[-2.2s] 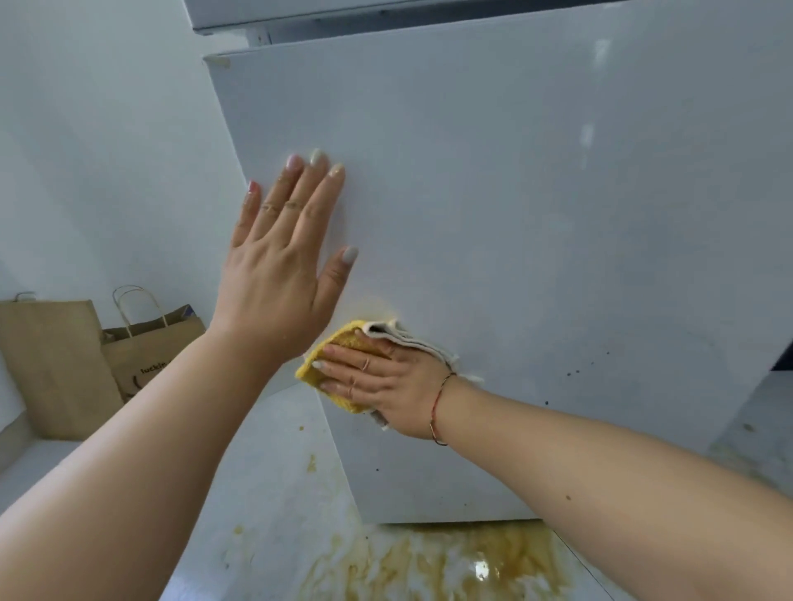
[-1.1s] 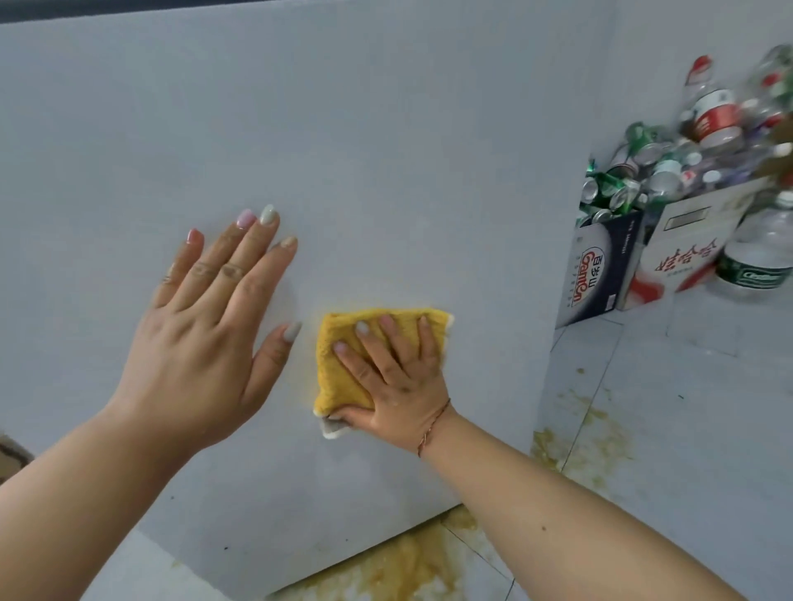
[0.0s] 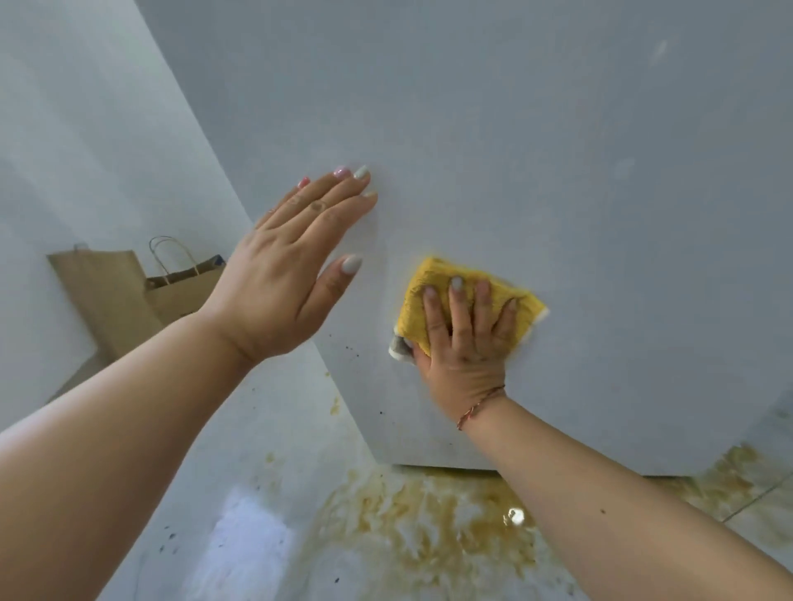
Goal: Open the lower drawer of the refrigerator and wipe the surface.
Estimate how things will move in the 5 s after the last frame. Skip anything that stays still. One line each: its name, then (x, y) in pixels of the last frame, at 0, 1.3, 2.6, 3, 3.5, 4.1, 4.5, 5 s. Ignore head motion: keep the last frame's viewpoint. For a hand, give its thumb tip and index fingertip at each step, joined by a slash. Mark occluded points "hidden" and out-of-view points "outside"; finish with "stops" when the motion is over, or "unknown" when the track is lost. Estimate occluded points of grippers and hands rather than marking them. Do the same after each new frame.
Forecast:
yellow cleaning cloth: (465, 307) (735, 327) (359, 362) (430, 387) (628, 397) (492, 482) (463, 484) (391, 517)
left hand: (360, 244)/(363, 191) (535, 279)/(555, 218) (292, 331)/(309, 297) (349, 361)/(363, 329) (491, 377)/(501, 355) (446, 472)/(455, 494) (416, 463)/(413, 477) (361, 444)/(360, 458)
right hand: (409, 326)/(431, 278) (698, 327)/(739, 283) (350, 391)/(313, 369) (423, 410)/(400, 402) (610, 414)/(588, 395) (530, 470)/(514, 452) (524, 438)/(483, 450) (440, 522)/(427, 497)

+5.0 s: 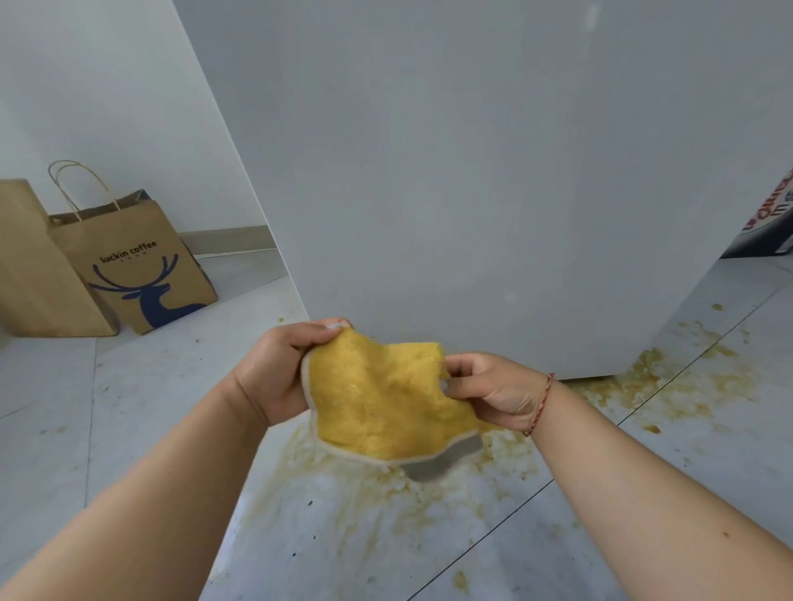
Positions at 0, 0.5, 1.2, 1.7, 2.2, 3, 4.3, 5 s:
yellow cleaning cloth: (382, 399) (402, 401) (405, 388) (388, 441) (374, 420) (371, 373) (441, 390) (455, 338)
left hand: (347, 334)/(348, 347) (308, 364)/(316, 369) (377, 393)/(372, 346) (365, 429)/(368, 430) (354, 411)/(362, 412) (333, 370)/(337, 356) (413, 389)/(407, 380) (411, 336)/(400, 322)
right hand: (431, 393)/(411, 386) (469, 379)/(484, 378) (451, 371)/(433, 416) (398, 426)/(400, 432) (396, 418)/(391, 419) (398, 374)/(388, 364) (466, 396)/(458, 381) (486, 342)/(481, 328)

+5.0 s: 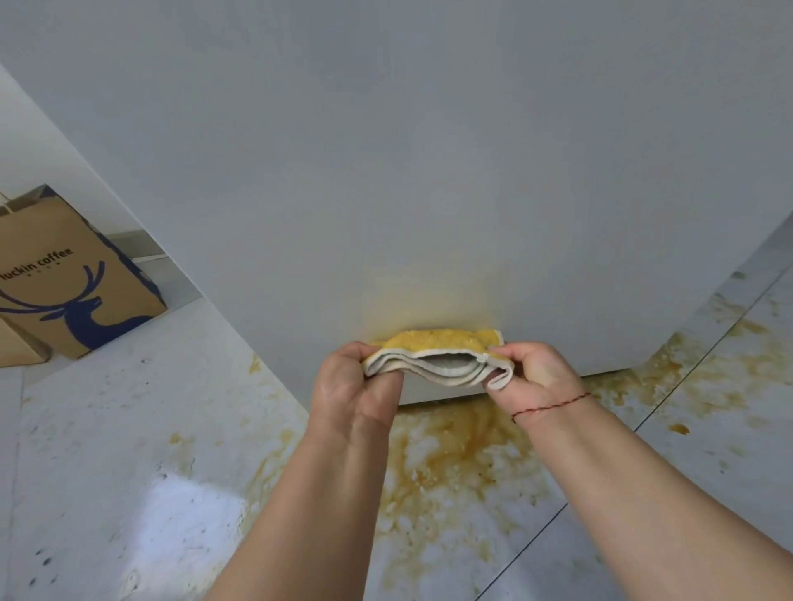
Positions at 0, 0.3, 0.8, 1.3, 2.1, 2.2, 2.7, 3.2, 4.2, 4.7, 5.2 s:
yellow cleaning cloth: (439, 354) (473, 364) (513, 432) (505, 395) (581, 301) (613, 294) (610, 413) (614, 447) (590, 385) (581, 367) (675, 298)
left hand: (380, 358)/(365, 338) (417, 379)/(426, 366) (470, 431)/(465, 413) (482, 396)/(474, 382) (525, 302)/(518, 273) (551, 311)/(577, 291) (547, 411)/(557, 395) (572, 460)/(542, 423) (563, 383)/(562, 386) (566, 381)/(571, 364) (635, 337)/(626, 310)
right hand: (480, 355)/(472, 337) (533, 365)/(500, 334) (545, 444)/(527, 440) (536, 401)/(523, 392) (624, 299)/(596, 289) (660, 292)/(643, 270) (661, 383)/(635, 359) (691, 453)/(618, 414) (606, 388)/(597, 384) (594, 373)/(595, 371) (698, 301)/(702, 290)

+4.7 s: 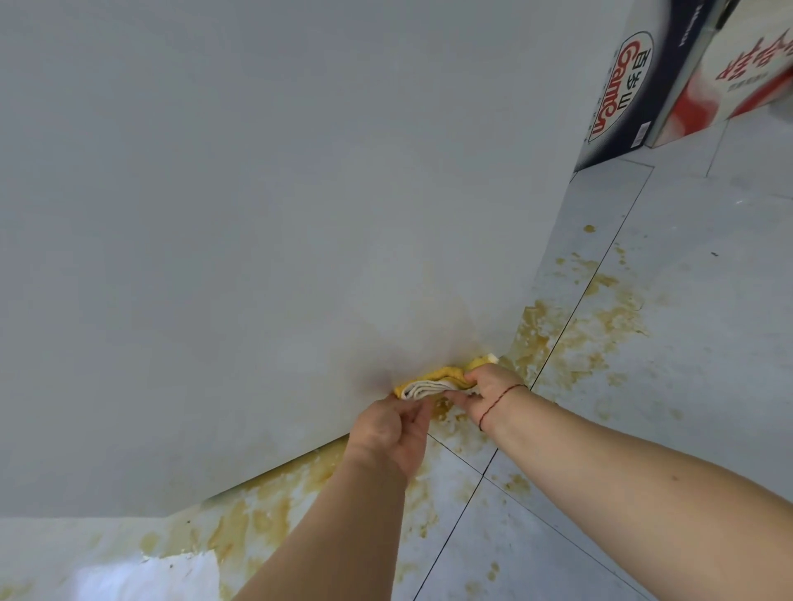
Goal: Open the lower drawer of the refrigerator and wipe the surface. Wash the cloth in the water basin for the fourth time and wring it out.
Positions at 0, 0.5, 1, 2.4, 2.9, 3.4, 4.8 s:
yellow cleaning cloth: (440, 380) (484, 310) (483, 372) (319, 418) (22, 443) hidden hidden
left hand: (417, 409)/(423, 386) (448, 368)/(440, 334) (474, 417)/(457, 394) (215, 435)/(324, 462) outside unknown
right hand: (456, 381)/(464, 373) (509, 306)/(511, 293) (510, 378)/(501, 374) (335, 399)/(326, 365) (89, 387)/(107, 356) unknown

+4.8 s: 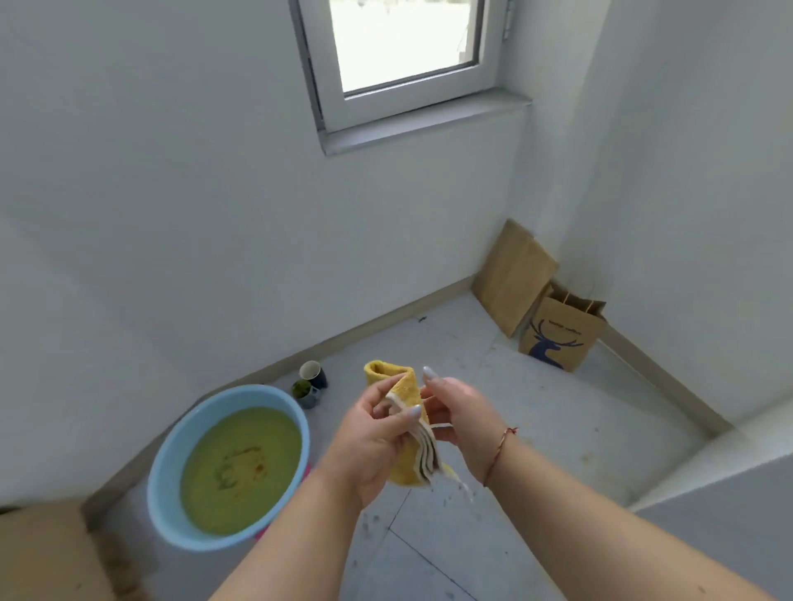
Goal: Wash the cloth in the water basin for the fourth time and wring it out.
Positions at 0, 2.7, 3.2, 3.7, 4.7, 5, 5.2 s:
yellow cleaning cloth: (406, 424) (222, 462) (185, 470) (214, 454) (210, 446) stops
left hand: (423, 415)/(412, 383) (200, 448)/(207, 451) unknown
right hand: (416, 369)/(409, 399) (235, 446)/(253, 436) (168, 478)/(181, 470) (216, 429)/(228, 441) (225, 444)/(211, 434) (199, 459)/(204, 459) (210, 454)/(208, 459)

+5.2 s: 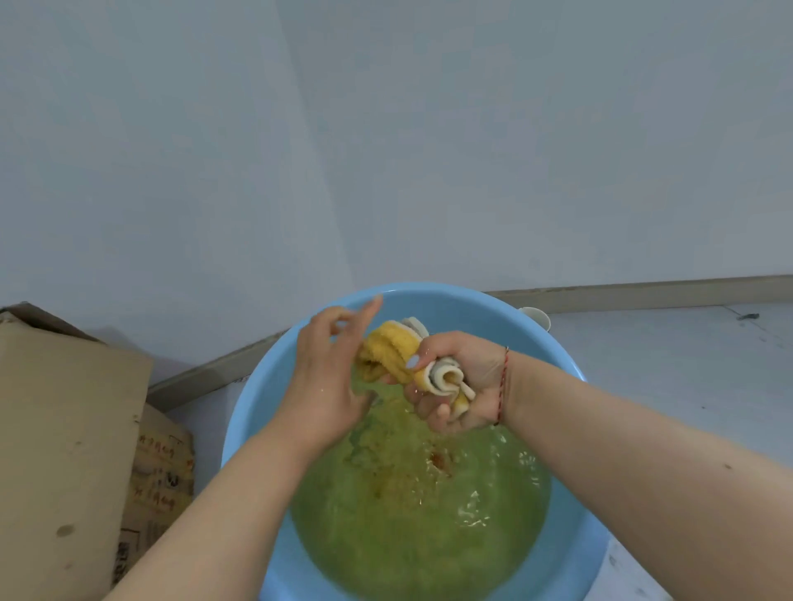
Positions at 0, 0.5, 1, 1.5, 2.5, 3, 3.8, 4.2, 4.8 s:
yellow cleaning cloth: (409, 362) (404, 413) (394, 371) (400, 398) (403, 361) (404, 344) (422, 375) (429, 248) hidden
left hand: (368, 392)/(376, 304) (406, 444)/(400, 441) (370, 328)/(392, 378) (401, 301)/(409, 297) (338, 244)/(385, 253) (431, 266)/(412, 281) (398, 322)/(411, 329) (425, 194)/(420, 211) unknown
right hand: (403, 381)/(386, 391) (427, 411)/(398, 375) (388, 399)/(403, 385) (376, 413)/(369, 434) unknown

